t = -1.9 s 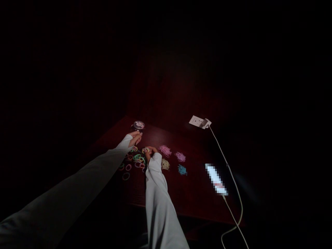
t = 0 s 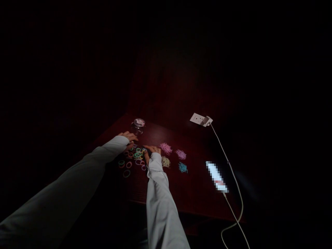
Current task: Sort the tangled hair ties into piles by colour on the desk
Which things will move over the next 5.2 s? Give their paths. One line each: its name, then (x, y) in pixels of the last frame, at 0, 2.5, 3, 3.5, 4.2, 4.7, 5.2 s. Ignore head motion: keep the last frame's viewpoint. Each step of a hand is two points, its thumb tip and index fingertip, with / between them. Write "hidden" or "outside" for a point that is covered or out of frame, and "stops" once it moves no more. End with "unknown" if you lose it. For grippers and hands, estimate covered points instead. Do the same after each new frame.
left hand: (133, 144)/(138, 142) (145, 144)/(143, 144) (144, 144)/(145, 144) (143, 141)/(143, 146) (146, 139)/(139, 146) (149, 144)/(141, 149) (149, 144)/(141, 150)
right hand: (146, 151)/(143, 146) (146, 144)/(144, 147) (149, 143)/(146, 146) unknown

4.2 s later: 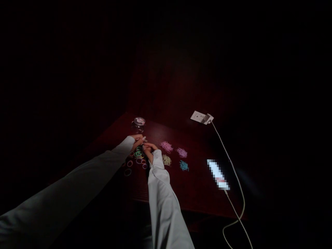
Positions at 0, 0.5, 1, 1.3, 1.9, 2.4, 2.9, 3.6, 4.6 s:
small tangle of pastel hair ties: (144, 141) (148, 144) (149, 144) (149, 145) (149, 145) (149, 146) (148, 146) (149, 150) (151, 150)
small purple hair tie: hidden hidden hidden hidden (152, 144) (179, 151) (180, 153) hidden hidden
left hand: (147, 138)/(140, 145) (150, 143)/(142, 148) (150, 143)/(142, 148) (149, 144)/(143, 149) (150, 144)/(143, 150) (149, 145)/(142, 150) (150, 146)/(142, 151) (151, 149)/(144, 153) (152, 150)/(147, 151)
right hand: (144, 144)/(143, 144) (149, 142)/(147, 147) (150, 143)/(148, 146) (151, 142)/(149, 146) (152, 142)/(147, 150) (178, 149)/(175, 148) (178, 154)/(175, 154) (152, 151)/(149, 151) (166, 152)/(163, 154)

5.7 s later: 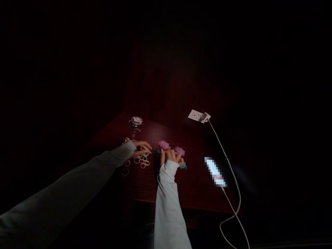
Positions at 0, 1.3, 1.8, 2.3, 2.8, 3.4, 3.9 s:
left hand: (147, 150)/(150, 149) (133, 143)/(136, 144) (136, 148)/(136, 146) (133, 142)/(135, 142) (134, 149)/(136, 144) (133, 145)/(135, 145) (131, 144)/(133, 144)
right hand: (162, 150)/(160, 153) (165, 154)/(163, 153) (142, 142)/(141, 142) (144, 147)/(142, 146) (144, 147)/(140, 146) (142, 148)/(141, 147) (141, 147)/(140, 149)

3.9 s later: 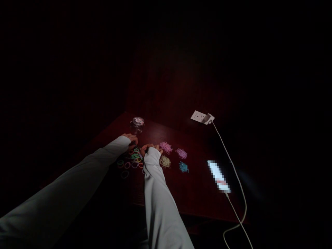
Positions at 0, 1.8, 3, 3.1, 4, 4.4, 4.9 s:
left hand: (133, 145)/(135, 145) (137, 143)/(143, 139) (143, 146)/(148, 143) (143, 146)/(148, 144) (146, 149)/(150, 146) (145, 151)/(148, 152) (146, 150)/(148, 152)
right hand: (142, 149)/(142, 150) (158, 141)/(157, 143) (170, 157)/(167, 159) (167, 155)/(164, 156) (178, 153)/(175, 153) (192, 158)/(187, 165) (172, 158)/(170, 156)

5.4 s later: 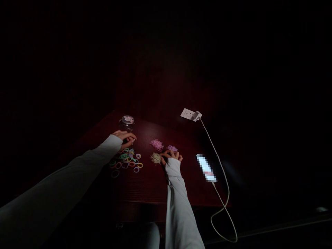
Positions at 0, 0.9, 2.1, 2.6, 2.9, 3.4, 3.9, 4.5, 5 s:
left hand: (133, 140)/(134, 140) (126, 136)/(128, 135) (118, 157)/(121, 143) (115, 150)/(120, 146) (116, 150)/(120, 145) (120, 154)/(122, 144) (125, 146)/(126, 141) (128, 154)/(118, 151) (132, 151)/(123, 154)
right hand: (162, 156)/(159, 154) (179, 160)/(178, 159) (138, 155)/(136, 153) (147, 159)/(141, 162) (148, 160)/(143, 161) (140, 161)/(138, 164) (143, 156)/(138, 163) (148, 151)/(146, 153) (135, 146)/(135, 152)

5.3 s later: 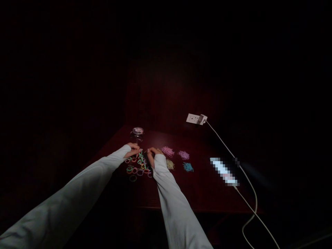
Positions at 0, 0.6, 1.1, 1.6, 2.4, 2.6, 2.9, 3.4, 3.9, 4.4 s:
left hand: (143, 150)/(136, 158) (142, 147)/(136, 156) (146, 152)/(142, 158) (146, 151)/(142, 159) (145, 152)/(141, 160) (145, 152)/(141, 160) (146, 153)/(141, 160) (147, 151)/(143, 160) (148, 152)/(144, 161) (141, 151)/(141, 152)
right hand: (146, 151)/(144, 154) (145, 150)/(143, 153) (149, 150)/(145, 153) (147, 150)/(144, 155) (151, 151)/(150, 153) (179, 151)/(177, 151) (194, 161)/(193, 162) (175, 157)/(173, 159) (147, 155)/(147, 155) (189, 160)/(188, 163)

